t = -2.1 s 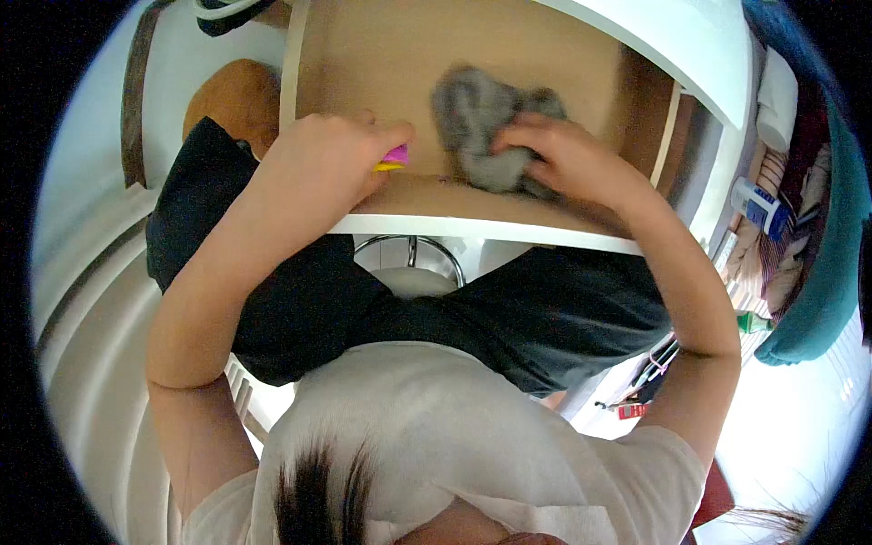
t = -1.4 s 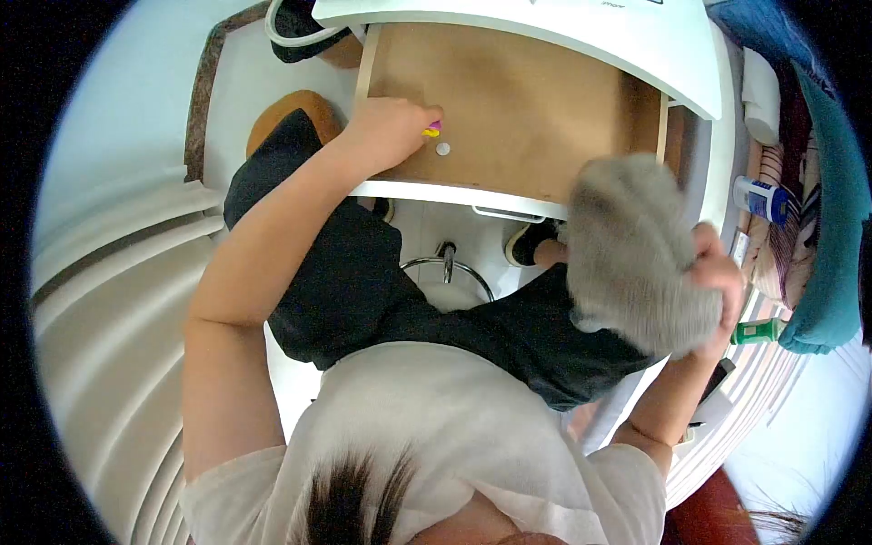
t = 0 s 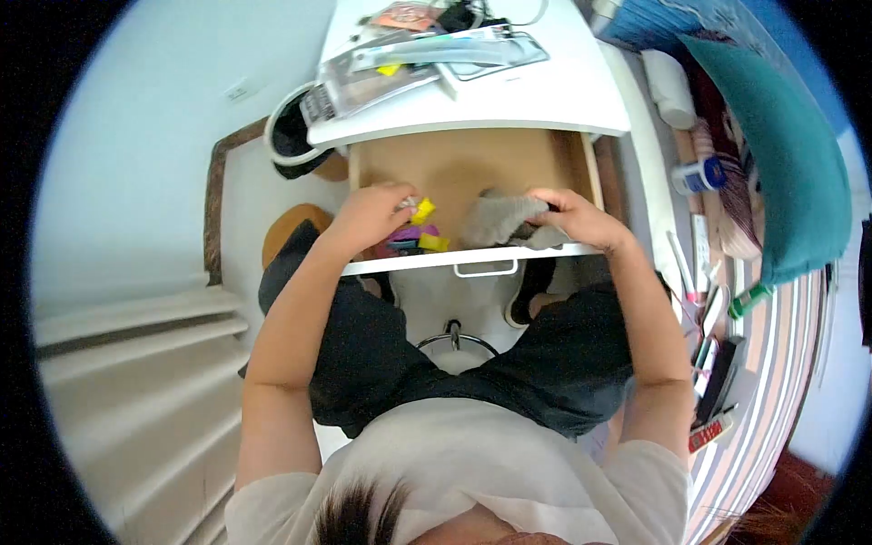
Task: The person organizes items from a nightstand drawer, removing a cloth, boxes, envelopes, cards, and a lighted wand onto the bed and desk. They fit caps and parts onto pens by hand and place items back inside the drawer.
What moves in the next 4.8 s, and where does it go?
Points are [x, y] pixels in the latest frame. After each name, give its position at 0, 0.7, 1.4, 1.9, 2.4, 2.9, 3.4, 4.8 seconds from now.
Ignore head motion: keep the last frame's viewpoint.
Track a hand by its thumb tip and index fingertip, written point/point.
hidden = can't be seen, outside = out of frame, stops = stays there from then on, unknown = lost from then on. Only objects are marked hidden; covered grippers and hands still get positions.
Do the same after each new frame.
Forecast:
gray cloth: [504, 221] [528, 186] [665, 131] [589, 72] stops
white watch box: hidden hidden hidden hidden [758, 415] [743, 396] [774, 420] [496, 259]
left hand: [411, 210]/[415, 191] [489, 202]/[478, 171] [470, 179]/[478, 167] [418, 197]/[419, 183] [425, 209]/[428, 199] [410, 199]/[413, 192] [409, 197]/[414, 191] [411, 209]/[421, 194]
right hand: [530, 218]/[515, 211] [536, 245]/[570, 200] [696, 160]/[715, 141] [597, 104]/[619, 76] [723, 380]/[737, 374] [739, 436]/[717, 429] [762, 448]/[758, 445] [714, 405]/[702, 414]

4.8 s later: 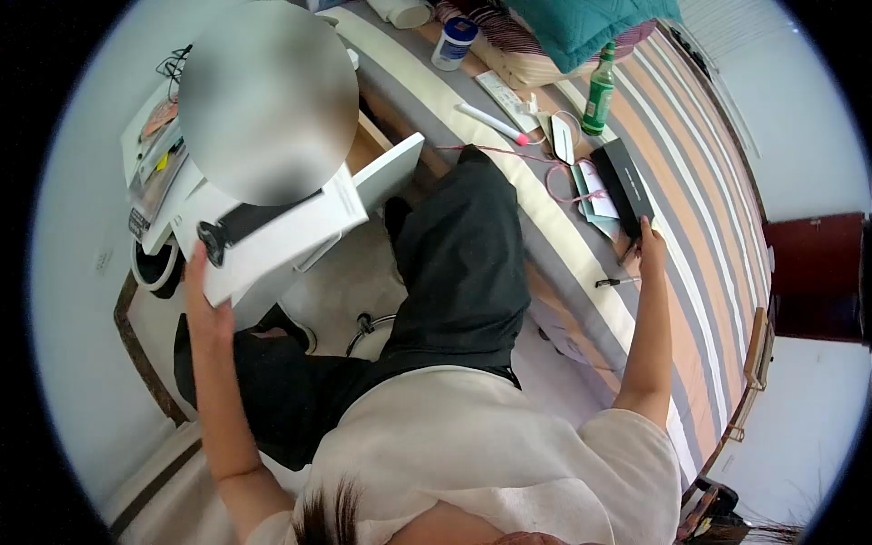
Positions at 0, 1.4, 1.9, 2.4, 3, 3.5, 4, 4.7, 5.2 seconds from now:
white watch box: [279, 234] [232, 187] [226, 190] [219, 194] [217, 199] [217, 199] [226, 188] [222, 191] [217, 196]
black HERO box: [623, 184] [312, 153] [277, 180] [278, 186] [270, 197] [299, 166] [310, 155] [292, 173] [286, 174]
left hand: [198, 246]/[209, 231] [193, 211]/[205, 208] [189, 212]/[199, 208] [216, 235]/[206, 221] [255, 281]/[261, 255] [243, 238]/[233, 214] [225, 232]/[222, 206] [225, 244]/[214, 209] [222, 243]/[213, 214]
right hand: [641, 219]/[638, 235] [342, 120]/[353, 116] [298, 144]/[305, 151] [299, 149]/[306, 155] [290, 161]/[299, 169] [312, 126]/[324, 119] [333, 118]/[342, 108] [311, 133]/[314, 124] [308, 183]/[271, 154]

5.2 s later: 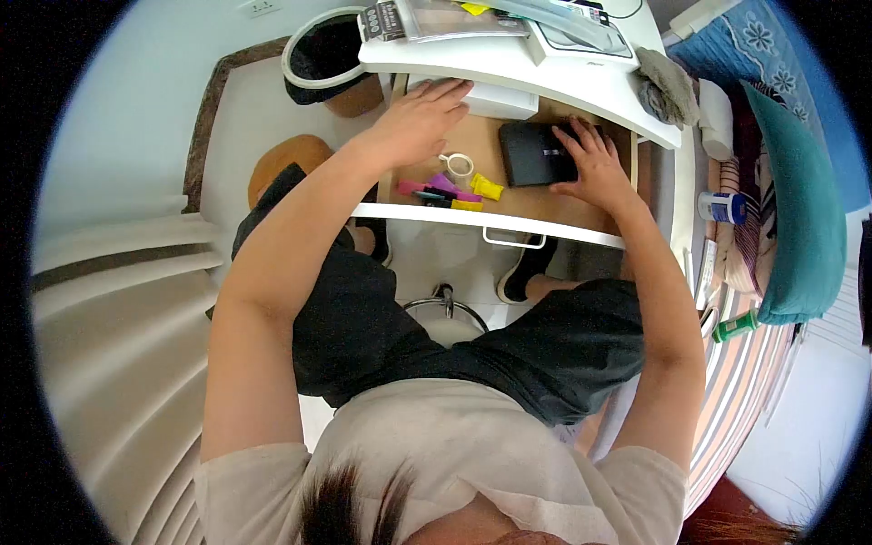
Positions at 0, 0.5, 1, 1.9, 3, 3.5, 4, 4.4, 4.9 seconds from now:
bunch of colorful clips: [450, 191] [470, 194] [479, 201] [481, 200] [456, 193] stops
black HERO box: [548, 153] [527, 151] [467, 141] [464, 150] stops
white iPhone box: [583, 44] [583, 44] [583, 44] [583, 44] [591, 38] [594, 52] [598, 74] [604, 74] [609, 103]
long translucent plastic sleeve: [528, 8] [528, 8] [528, 8] [528, 8] [528, 8] outside [550, 45] [544, 36] [534, 24]
left hand: [442, 140]/[464, 108] [448, 208]/[473, 183] [464, 213]/[468, 197] [461, 211]/[468, 188] [471, 45]/[485, 10] [474, 27]/[511, 10] [498, 25]/[508, 8] [512, 16]/outside [490, 9]/outside
right hand: [559, 184]/[560, 127] [543, 195]/[545, 128] [483, 184]/[487, 116] [561, 118]/[564, 102] [584, 63]/[621, 20] [610, 81]/[616, 57] [598, 107]/[626, 73] [626, 127]/[642, 99] [641, 154]/[653, 120]

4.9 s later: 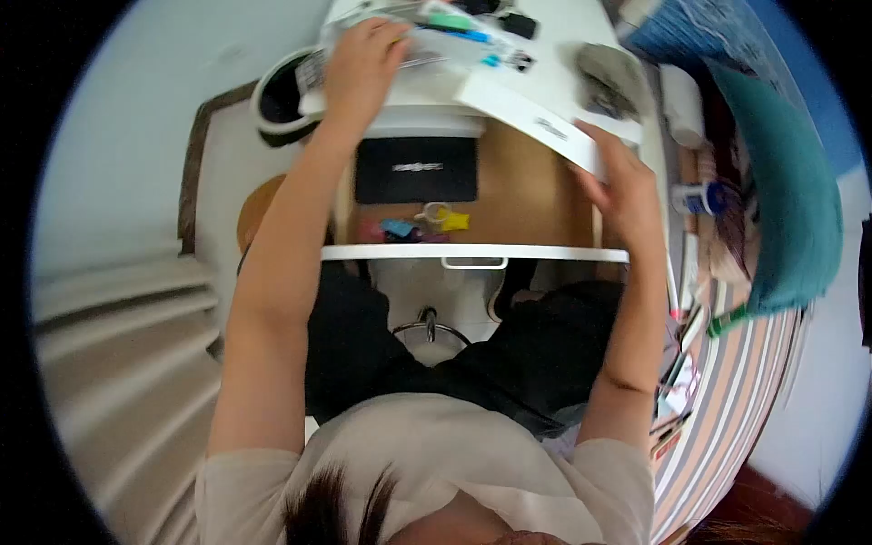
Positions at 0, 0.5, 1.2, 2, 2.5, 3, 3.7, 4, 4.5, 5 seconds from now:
bunch of colorful clips: [418, 225] [418, 225] [418, 225] [418, 225] [418, 225] [418, 225] [418, 225] [418, 225] [428, 225] [439, 226]
white iPhone box: [531, 120] [396, 162] stops
long translucent plastic sleeve: [443, 54] [431, 45] [431, 60] [519, 133] [522, 178] [474, 28] [474, 68] stops
clear case with yellow label: [336, 49] [336, 49] [336, 49] [336, 49] [353, 44] [345, 39] outside [442, 73] [536, 190] [546, 169]
left hand: [405, 45]/[403, 28] [401, 46]/[401, 33] [411, 67]/[406, 52] [379, 90]/[365, 39] [364, 83]/[349, 35] [339, 83]/[350, 41] [314, 65]/[316, 16] [394, 112]/[437, 70] [494, 247]/[538, 176] [424, 215]/[445, 208]
right hand: [578, 167]/[586, 127] [459, 189]/[435, 147] [456, 161]/[471, 135] [567, 159]/[559, 165] [575, 197]/[565, 201] [543, 78]/[538, 63] [477, 91]/[488, 53] [546, 117]/[526, 101] [589, 211]/[584, 182] [592, 190]/[591, 176]

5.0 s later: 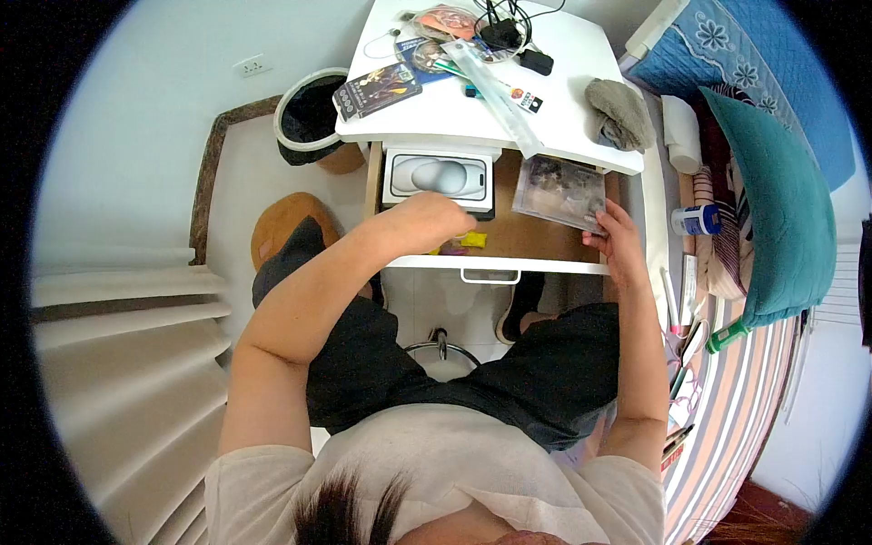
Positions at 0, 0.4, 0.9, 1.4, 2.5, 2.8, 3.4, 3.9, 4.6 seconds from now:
bunch of colorful clips: [461, 243] [457, 241] [436, 244] [436, 244] [436, 244] [436, 244] [436, 244] [436, 244] hidden
long translucent plastic sleeve: [493, 98] [493, 98] [493, 98] [493, 98] [533, 133] [468, 217] [448, 240] stops
clear case with yellow label: [560, 192] [542, 167] [531, 164] hidden [514, 169] [514, 169] hidden hidden hidden
dark printed card box: [377, 90] [377, 90] [377, 90] [381, 89] [450, 201] [433, 145] [485, 178] [537, 171] [532, 163]
pen refill packet: [515, 95] [515, 95] [515, 95] [515, 95] [511, 113] [440, 216] [447, 223] stops
left hand: [450, 230]/[469, 225] [445, 231]/[455, 225] [455, 223]/[468, 210] [384, 112]/[369, 74] [437, 219]/[454, 177] [404, 167]/[434, 127] [469, 206]/[486, 151] [442, 218]/[467, 183] [443, 199]/[449, 182]
right hand: [600, 212]/[598, 200] [572, 169]/[574, 161] [537, 190]/[541, 175] [494, 174]/[500, 168] [536, 163]/[538, 150] [496, 231]/[491, 217] [522, 177]/[514, 147] [556, 166]/[554, 170] [501, 180]/[503, 172]

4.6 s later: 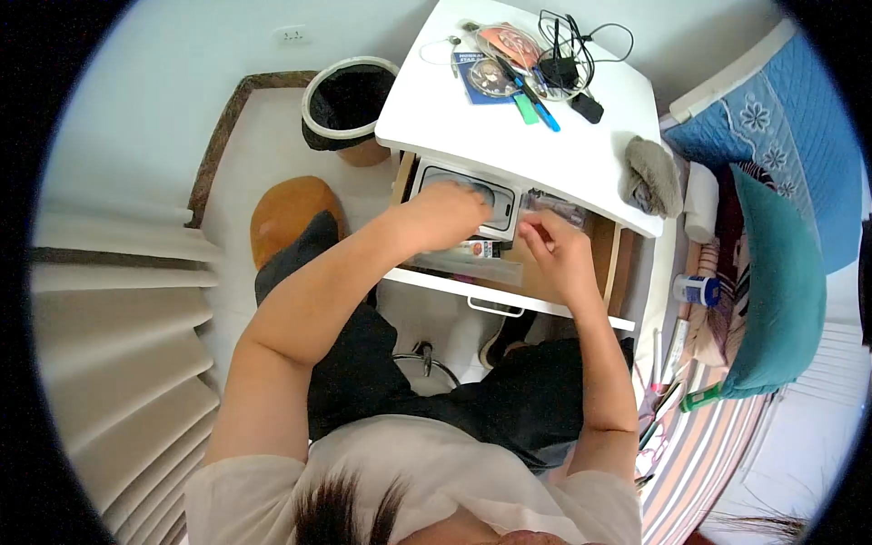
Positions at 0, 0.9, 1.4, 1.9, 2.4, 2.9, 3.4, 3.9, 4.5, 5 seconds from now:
blue and black pens with green tab: [531, 98] [525, 99] [561, 238] [537, 222] [557, 241] [567, 246] stops
pink cord: hidden hidden hidden [645, 427] [645, 427] [645, 427] [650, 449] [645, 445] [680, 452] [680, 452]
left hand: [470, 228]/[479, 212] [475, 137]/[476, 131] [480, 137]/[481, 130] [476, 139]/[480, 127] [499, 69]/[507, 24] [556, 295]/[598, 266] [632, 456]/[640, 445] [623, 457]/[642, 445] [635, 444]/[637, 436] [643, 456]/[645, 442]
right hand: [534, 225]/[537, 217] [533, 120]/[545, 115] [568, 258]/[573, 251] [556, 250]/[564, 232] [547, 261]/[548, 237] [643, 437]/[673, 435] [641, 467]/[650, 466] [654, 458]/[659, 455] [640, 470]/[655, 464] [645, 460]/[659, 453]

